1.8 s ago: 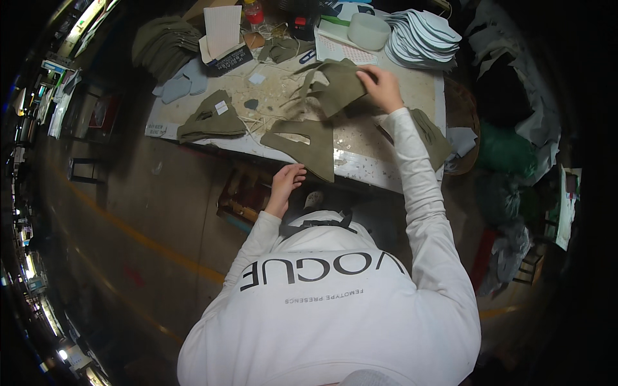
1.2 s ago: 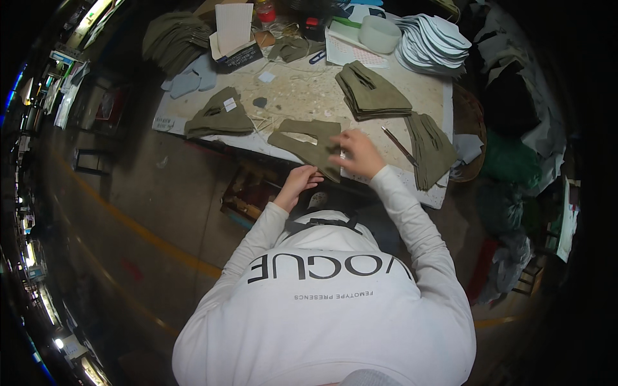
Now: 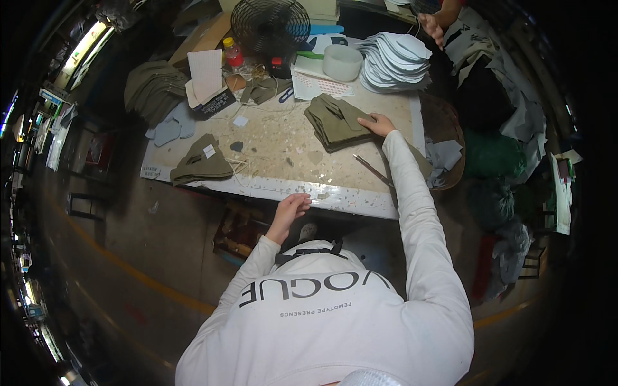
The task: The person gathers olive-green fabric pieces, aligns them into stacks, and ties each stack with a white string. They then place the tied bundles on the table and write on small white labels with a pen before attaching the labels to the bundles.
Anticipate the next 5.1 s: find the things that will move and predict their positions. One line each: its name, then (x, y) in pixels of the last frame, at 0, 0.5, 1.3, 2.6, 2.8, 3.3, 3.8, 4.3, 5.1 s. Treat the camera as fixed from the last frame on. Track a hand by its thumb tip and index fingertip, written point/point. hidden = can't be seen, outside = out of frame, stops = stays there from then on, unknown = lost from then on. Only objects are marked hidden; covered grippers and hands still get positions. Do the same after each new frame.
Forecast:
olive-green fabric stack: (338, 125) (327, 132) (188, 182) (288, 196) (289, 201) (293, 208) (299, 187) (288, 202) (275, 211)
thin white string: hidden hidden (258, 158) hidden hidden hidden hidden hidden (280, 189)
left hand: (301, 197)/(308, 197) (315, 166)/(325, 170) (163, 197)/(176, 182) (237, 214)/(256, 194) (259, 213)/(273, 194) (247, 219)/(276, 201) (269, 200)/(281, 169) (245, 210)/(272, 193) (253, 200)/(274, 201)
right hand: (357, 121)/(368, 115) (335, 123)/(336, 133) (260, 168)/(265, 154) (281, 210)/(276, 200) (299, 199)/(294, 186) (304, 208)/(296, 188) (310, 182)/(301, 173) (312, 176)/(297, 161) (357, 200)/(331, 198)

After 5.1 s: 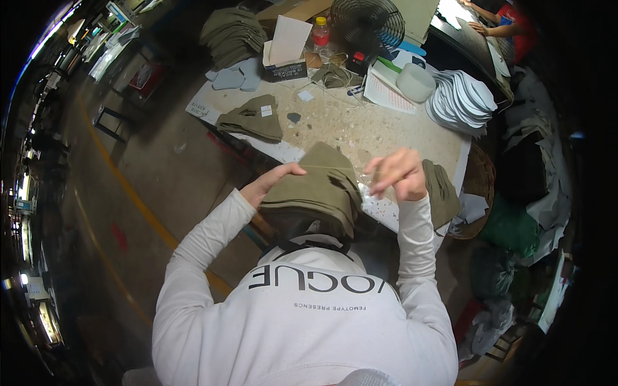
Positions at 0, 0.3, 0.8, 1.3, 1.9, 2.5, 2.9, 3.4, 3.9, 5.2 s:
olive-green fabric stack: (315, 188) (308, 155) (317, 172) (303, 206) (339, 146) (243, 110) (253, 112) stops
thin white string: (330, 168) (289, 145) (300, 154) (320, 171) (345, 138) (292, 113) (258, 100) hidden hidden hidden
dark red pen: (408, 188) (408, 188) (408, 188) (408, 188) (408, 188) (408, 188) (408, 188) (405, 180) hidden (375, 161)
left hand: (297, 169)/(316, 178) (272, 150)/(301, 148) (284, 149)/(306, 151) (319, 190)/(320, 169) (294, 146)/(320, 152) (244, 186)/(254, 182) (279, 123)/(282, 122) (302, 93)/(297, 86) (297, 82)/(298, 76) (346, 181)/(349, 165)
right hand: (405, 202)/(382, 191) (374, 170)/(356, 162) (390, 193)/(369, 137) (323, 181)/(315, 147) (343, 147)/(349, 137) (262, 100)/(267, 97) (315, 124)/(315, 119) (409, 195)/(411, 183) (387, 162)/(393, 177) (353, 148)/(358, 155)

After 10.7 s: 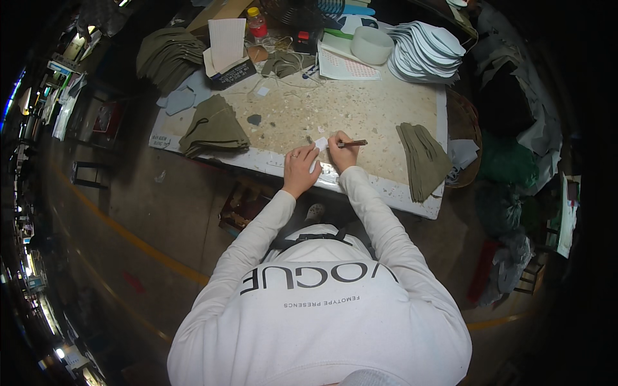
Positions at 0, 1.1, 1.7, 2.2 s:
dark red pen: (352, 144) (367, 113) (349, 118) (349, 118)
small white label: hidden (322, 142) (254, 99) (222, 107)
right hand: (330, 137)/(334, 143) (360, 120)/(364, 115) (258, 95)/(255, 91) (226, 103)/(226, 99)

